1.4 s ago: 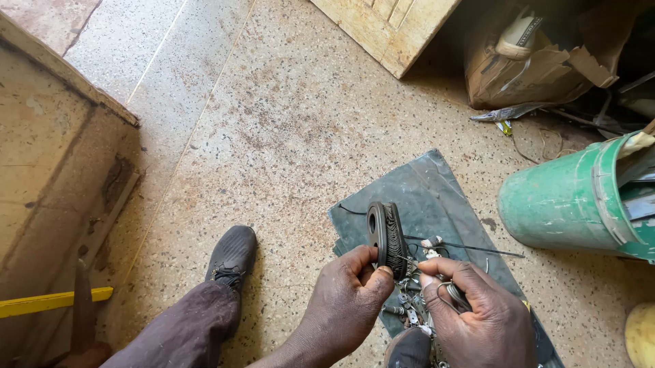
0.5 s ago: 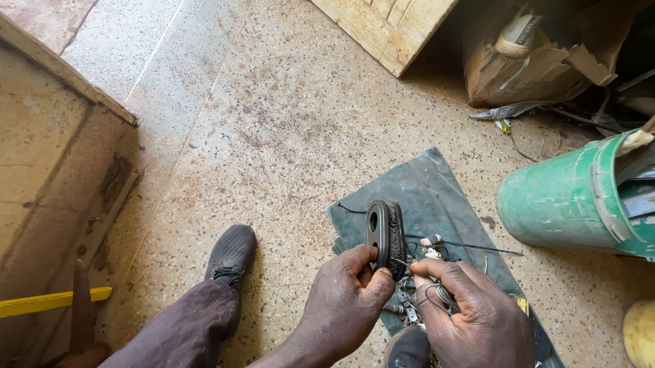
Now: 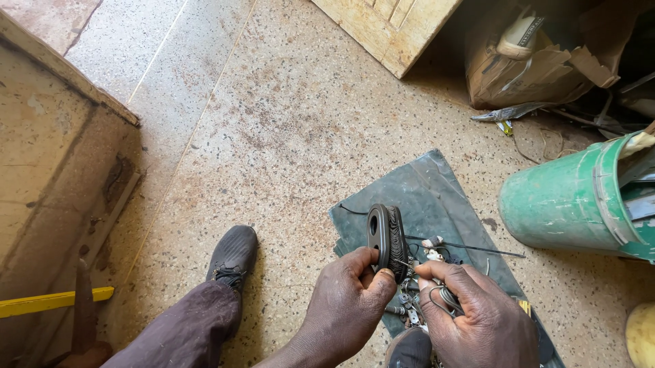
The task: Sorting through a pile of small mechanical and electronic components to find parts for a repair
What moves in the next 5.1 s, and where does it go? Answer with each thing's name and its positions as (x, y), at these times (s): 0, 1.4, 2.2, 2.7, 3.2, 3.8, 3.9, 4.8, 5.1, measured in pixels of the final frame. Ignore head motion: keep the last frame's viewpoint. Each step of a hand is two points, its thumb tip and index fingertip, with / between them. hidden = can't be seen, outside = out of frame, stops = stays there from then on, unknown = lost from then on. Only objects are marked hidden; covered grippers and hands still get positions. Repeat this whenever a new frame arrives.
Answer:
coiled thin metal wire: (443, 296) (442, 296) (450, 298) (457, 297) (461, 296) (442, 297) (453, 295) (456, 300) (453, 302)
left hand: (387, 276)/(388, 285) (390, 276)/(390, 283) (387, 274)/(400, 278) (387, 277)/(400, 280) (389, 280)/(402, 279) (386, 285)/(386, 292) (389, 282)/(400, 284) (401, 275)/(399, 282) (400, 274)/(400, 282)
right hand: (429, 290)/(423, 267) (424, 286)/(417, 266) (416, 286)/(411, 278) (432, 286)/(427, 271) (432, 288)/(426, 278) (422, 288)/(417, 272) (421, 282)/(413, 279) (437, 289)/(431, 270) (435, 291)/(430, 271)

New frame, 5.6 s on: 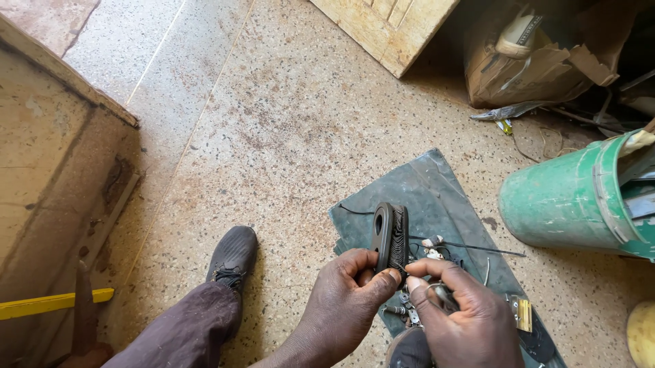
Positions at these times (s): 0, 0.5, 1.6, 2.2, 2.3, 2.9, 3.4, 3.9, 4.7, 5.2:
coiled thin metal wire: (441, 295) (455, 292) (447, 292) (440, 294) (436, 293) (445, 288) (447, 291) (428, 294) (448, 289) (442, 289)
left hand: (397, 273)/(395, 281) (394, 267)/(396, 271) (390, 270)/(391, 271) (386, 272)/(387, 274) (387, 273)/(385, 276) (394, 268)/(398, 265) (391, 269)/(391, 273) (391, 280)/(388, 282) (390, 268)/(391, 273) (389, 268)/(390, 275)
right hand: (415, 288)/(410, 273) (425, 279)/(419, 270) (422, 285)/(416, 274) (421, 285)/(414, 270) (416, 286)/(412, 269) (411, 276)/(406, 269) (426, 279)/(418, 264) (418, 291)/(408, 264) (422, 275)/(418, 259) (421, 280)/(413, 264)

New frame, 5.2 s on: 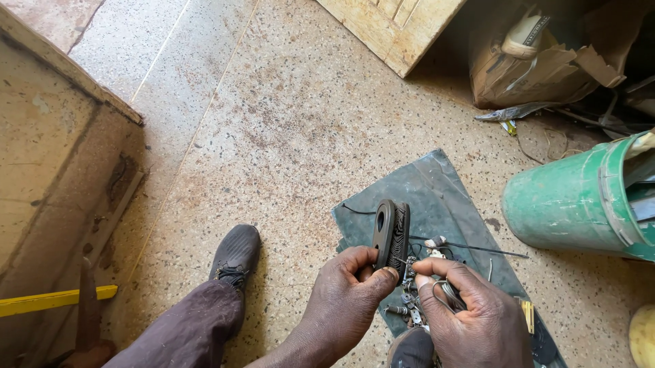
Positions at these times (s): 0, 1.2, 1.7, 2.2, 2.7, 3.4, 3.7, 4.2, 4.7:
coiled thin metal wire: (446, 292) (429, 300) (436, 296) (435, 295) (427, 297) (458, 289) (453, 283) (447, 277) (455, 288)
left hand: (393, 270)/(394, 277) (388, 274)/(382, 284) (388, 272)/(386, 279) (389, 270)/(387, 278) (389, 277)/(384, 279) (395, 272)/(400, 270) (397, 272)/(399, 274) (385, 247)/(380, 280) (407, 274)/(366, 281)
right hand: (425, 283)/(418, 266) (421, 295)/(411, 268) (423, 288)/(416, 264) (417, 282)/(411, 262) (421, 292)/(411, 265) (427, 273)/(422, 264) (419, 271)/(424, 251) (405, 271)/(412, 240) (432, 265)/(407, 268)

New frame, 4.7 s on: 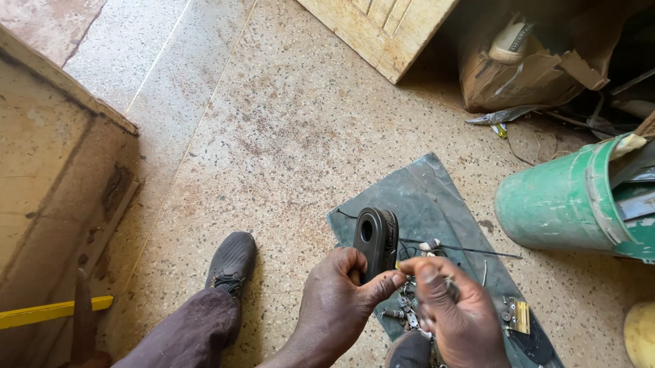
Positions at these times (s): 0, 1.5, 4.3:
black oval pleated air filter: (376, 244) outside hidden
coiled thin metal wire: (448, 289) outside hidden
left hand: (401, 276)/(362, 285) outside unknown
right hand: (425, 267)/(402, 270) outside unknown

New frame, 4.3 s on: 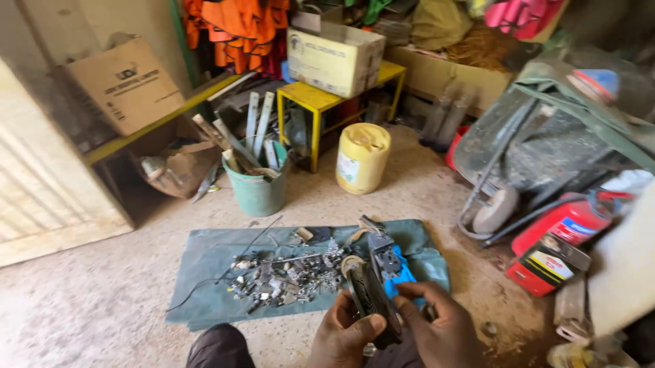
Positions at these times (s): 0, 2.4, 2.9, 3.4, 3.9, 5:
black oval pleated air filter: (372, 302) hidden hidden (393, 325) (338, 338) (226, 255)
right hand: (402, 304)/(398, 294) outside outside unknown

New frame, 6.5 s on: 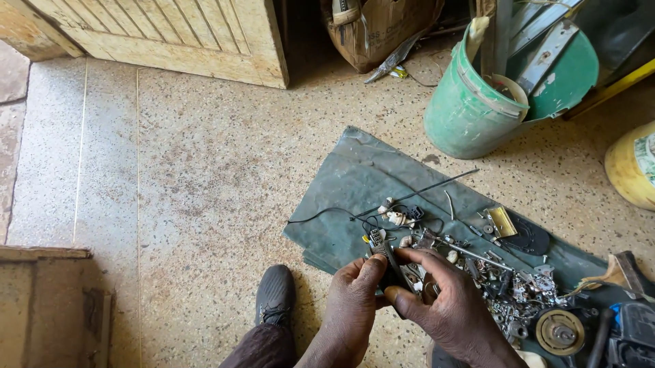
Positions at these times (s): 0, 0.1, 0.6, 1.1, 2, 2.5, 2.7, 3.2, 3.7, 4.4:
black oval pleated air filter: (393, 276) (393, 276) (394, 274) (396, 262) (378, 271) (384, 270) (392, 271) (392, 274) (388, 274) (395, 278)
coiled thin metal wire: (429, 290) (429, 290) (435, 287) (451, 285) (427, 294) (431, 294) (449, 289) (454, 287) (445, 292) (454, 296)
left hand: (380, 256)/(398, 265) (379, 254)/(394, 267) (389, 265)/(393, 268) (402, 279)/(402, 279) (387, 285)/(376, 297) (392, 287)/(386, 294) (398, 290)/(391, 293) (397, 291)/(394, 296) (393, 292)/(385, 297) (399, 296)/(393, 297)
right hand: (395, 289)/(394, 252) (395, 285)/(395, 251) (405, 279)/(397, 249) (411, 287)/(409, 249) (418, 282)/(404, 275) (415, 287)/(401, 281) (417, 283)/(409, 282) (427, 280)/(419, 280) (430, 287)/(418, 281) (426, 292)/(414, 289)

